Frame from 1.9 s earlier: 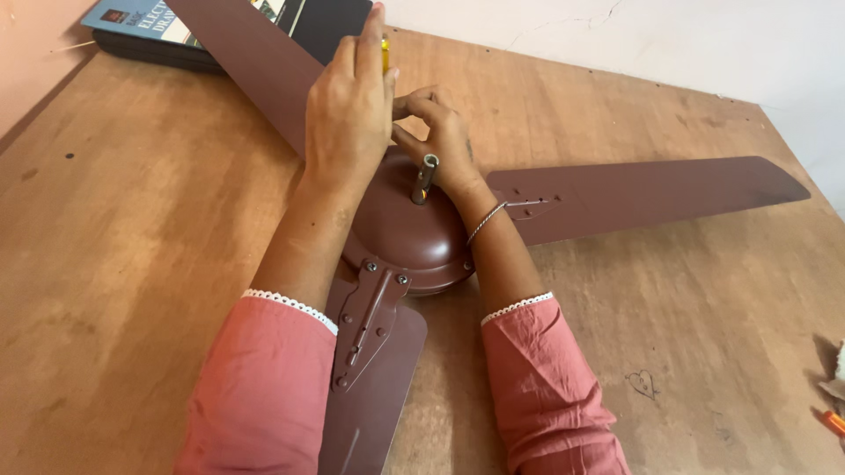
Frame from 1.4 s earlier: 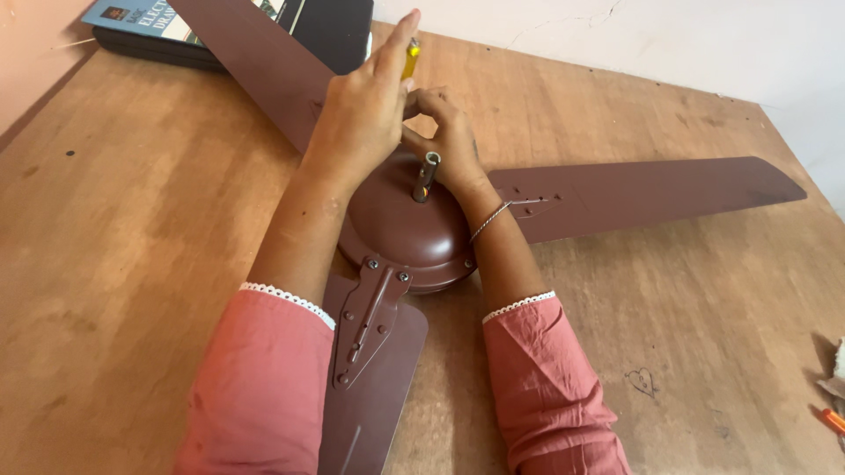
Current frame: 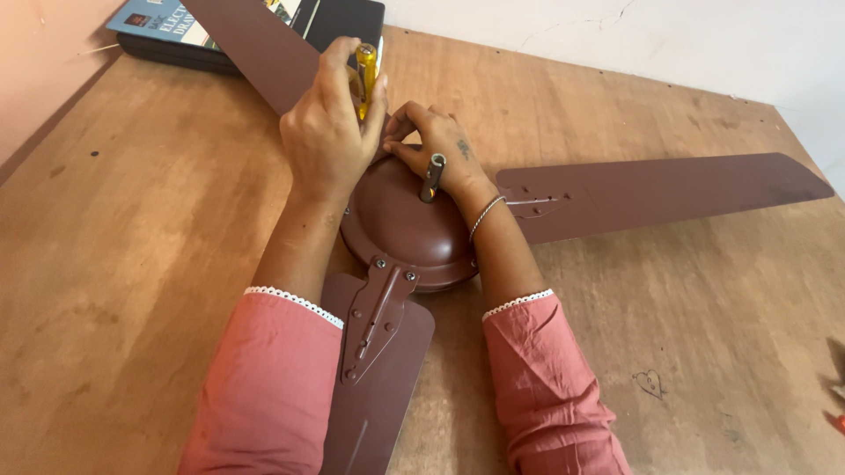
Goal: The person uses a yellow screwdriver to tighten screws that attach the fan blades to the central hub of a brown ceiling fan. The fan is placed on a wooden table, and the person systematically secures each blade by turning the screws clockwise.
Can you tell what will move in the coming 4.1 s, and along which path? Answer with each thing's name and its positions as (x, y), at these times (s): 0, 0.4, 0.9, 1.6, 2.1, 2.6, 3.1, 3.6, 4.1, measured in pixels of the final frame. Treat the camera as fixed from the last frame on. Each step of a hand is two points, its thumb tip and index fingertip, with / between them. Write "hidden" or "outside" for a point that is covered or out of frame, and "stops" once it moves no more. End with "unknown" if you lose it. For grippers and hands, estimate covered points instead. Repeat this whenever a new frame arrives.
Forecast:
yellow screwdriver: (366, 90) (375, 86) (376, 89) (370, 96) (393, 97) (376, 111) (367, 102) (374, 107) (364, 106)
left hand: (380, 75)/(352, 42) (391, 82)/(362, 27) (382, 78)/(376, 64) (390, 68)/(358, 72) (416, 87)/(427, 50) (389, 90)/(385, 61) (395, 81)/(345, 69) (383, 85)/(375, 53) (372, 73)/(349, 52)
right hand: (388, 146)/(396, 133) (406, 130)/(403, 115) (372, 157)/(382, 129) (375, 115)/(381, 111) (392, 127)/(387, 107) (375, 135)/(388, 108) (365, 109)/(385, 90) (383, 115)/(386, 89) (374, 112)/(373, 88)

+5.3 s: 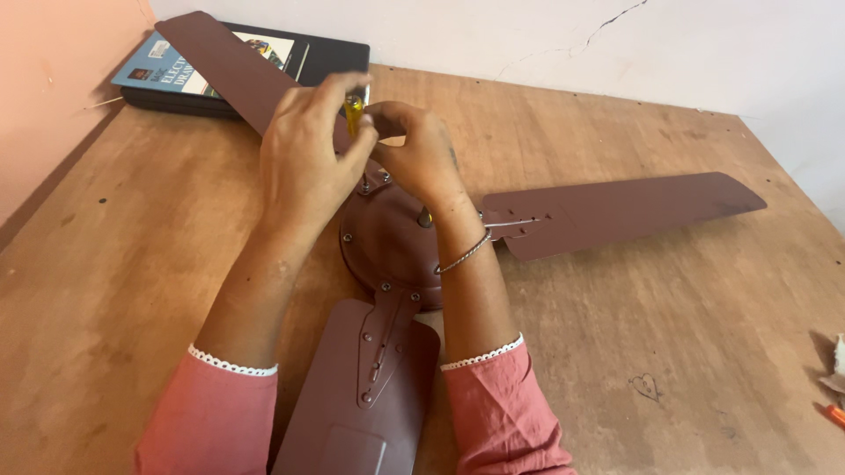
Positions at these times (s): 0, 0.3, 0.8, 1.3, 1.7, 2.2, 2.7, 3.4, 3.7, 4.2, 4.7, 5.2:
yellow screwdriver: (357, 131) (350, 136) (343, 135) (342, 134) (349, 129) (347, 129) (344, 132) (338, 131) (340, 132) (317, 178) (378, 255) (387, 263)
left hand: (370, 117)/(365, 73) (373, 114)/(341, 96) (360, 114)/(331, 53) (352, 116)/(344, 81) (354, 123)/(350, 69) (364, 116)/(327, 111) (361, 119)/(320, 119) (343, 116)/(314, 106) (341, 126)/(328, 108) (314, 160)/(291, 138) (386, 250)/(361, 229) (403, 261)/(373, 233)
right hand: (361, 127)/(362, 115) (350, 140)/(362, 120) (357, 142)/(359, 119) (356, 143)/(352, 114) (352, 141)/(360, 122) (347, 139)/(368, 130) (346, 139)/(362, 130) (348, 142)/(358, 131) (347, 139)/(361, 131) (415, 227)/(407, 219) (426, 318)/(417, 299) (429, 324)/(421, 294)

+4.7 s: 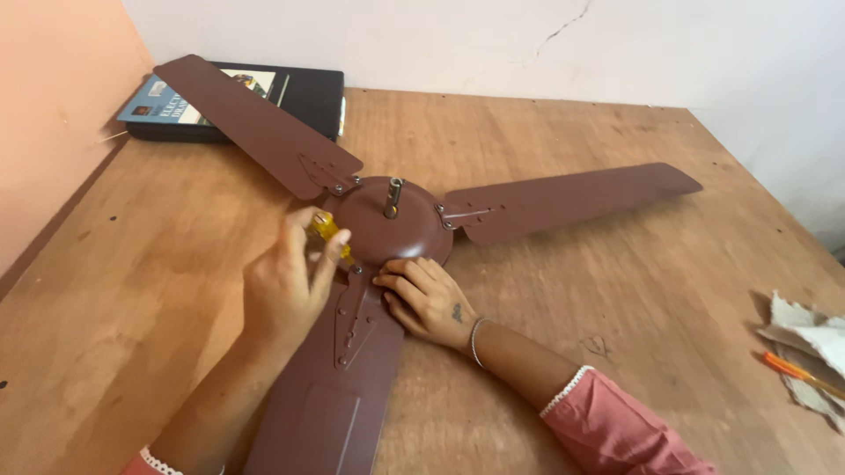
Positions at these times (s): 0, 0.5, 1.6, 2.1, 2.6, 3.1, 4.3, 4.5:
yellow screwdriver: (337, 239) (339, 243) (336, 233) (345, 237) (357, 242) (373, 247) (356, 242) (357, 246)
left hand: (343, 234)/(320, 217) (353, 241)/(325, 217) (356, 219)/(326, 200) (370, 228)/(336, 208) (383, 236)/(340, 223) (386, 254)/(393, 176) (383, 219)/(337, 217) (382, 217)/(338, 222)
right hand: (390, 297)/(379, 279) (390, 301)/(380, 274) (392, 267)/(371, 242) (384, 271)/(371, 245) (353, 269)/(361, 248) (363, 271)/(360, 256) (343, 267)/(362, 247) (349, 271)/(367, 260)

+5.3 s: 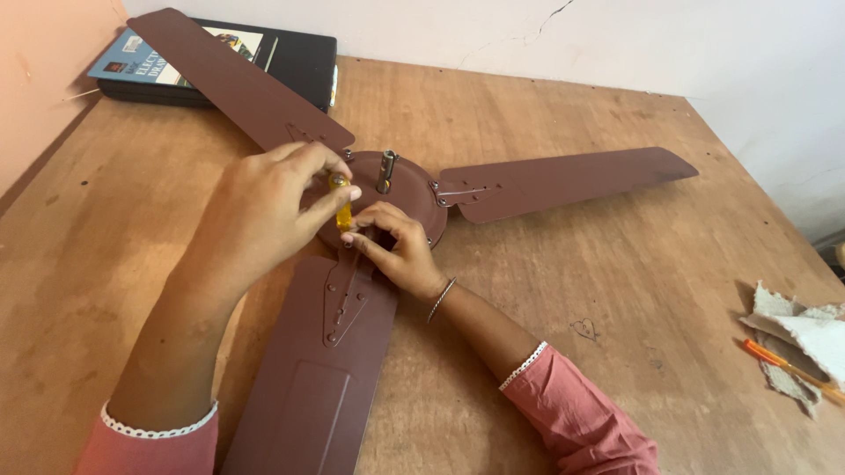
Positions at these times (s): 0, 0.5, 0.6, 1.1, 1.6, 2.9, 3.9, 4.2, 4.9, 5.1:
left hand: (352, 190)/(337, 181) (370, 201)/(334, 189) (368, 199)/(330, 190) (359, 178)/(326, 192) (355, 189)/(373, 156) (346, 174)/(297, 185) (348, 198)/(352, 172) (357, 195)/(319, 186) (363, 191)/(340, 177) (366, 185)/(318, 186)
right hand: (347, 241)/(353, 228) (342, 236)/(350, 201) (345, 232)/(352, 199) (347, 219)/(357, 189) (348, 227)/(350, 194) (328, 251)/(337, 205) (357, 226)/(346, 190) (338, 254)/(340, 218) (353, 232)/(345, 198) (345, 231)/(347, 201)

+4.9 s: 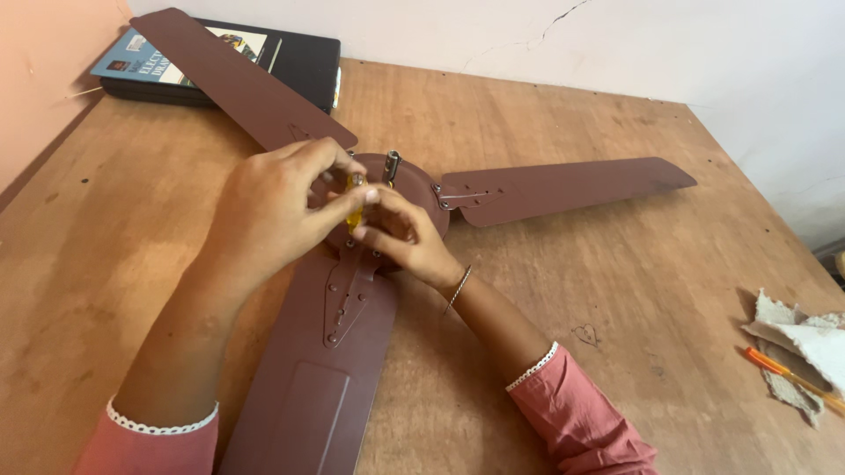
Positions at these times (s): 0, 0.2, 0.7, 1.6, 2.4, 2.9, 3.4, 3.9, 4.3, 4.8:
left hand: (372, 191)/(349, 177) (375, 186)/(328, 186) (368, 189)/(379, 163) (393, 224)/(372, 168) (373, 201)/(343, 191) (384, 214)/(351, 198) (387, 209)/(397, 156) (375, 197)/(355, 177) (384, 195)/(352, 177) (365, 191)/(385, 145)
right hand: (360, 233)/(352, 199) (351, 231)/(354, 202) (373, 220)/(359, 197) (353, 234)/(356, 207) (359, 240)/(352, 224) (351, 241)/(355, 210) (362, 234)/(359, 217) (355, 238)/(348, 220) (353, 236)/(357, 208) (358, 232)/(348, 220)

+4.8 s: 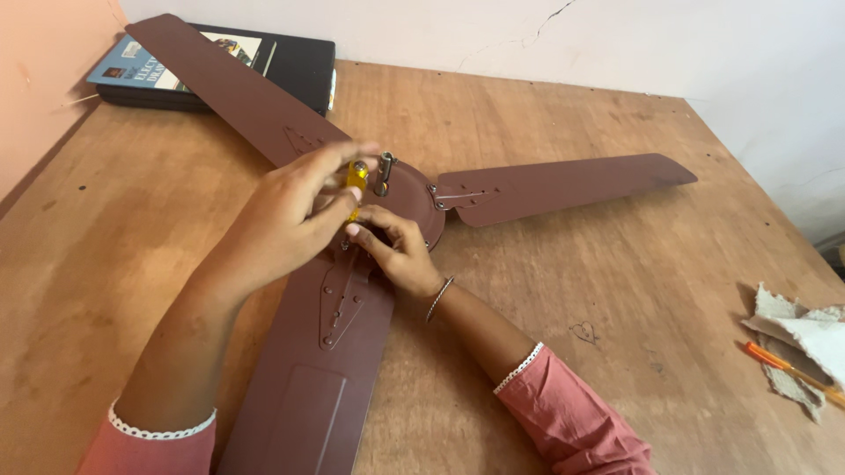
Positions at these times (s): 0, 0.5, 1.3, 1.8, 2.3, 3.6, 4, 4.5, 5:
yellow screwdriver: (355, 195) (354, 201) (337, 195) (346, 197) (349, 193) (345, 196) (347, 193) (354, 188) (350, 198)
left hand: (355, 192)/(375, 146) (368, 195)/(351, 178) (386, 200)/(347, 132) (359, 182)/(365, 156) (370, 186)/(346, 160) (352, 188)/(335, 169) (364, 191)/(335, 156) (363, 190)/(340, 176) (363, 194)/(341, 166)

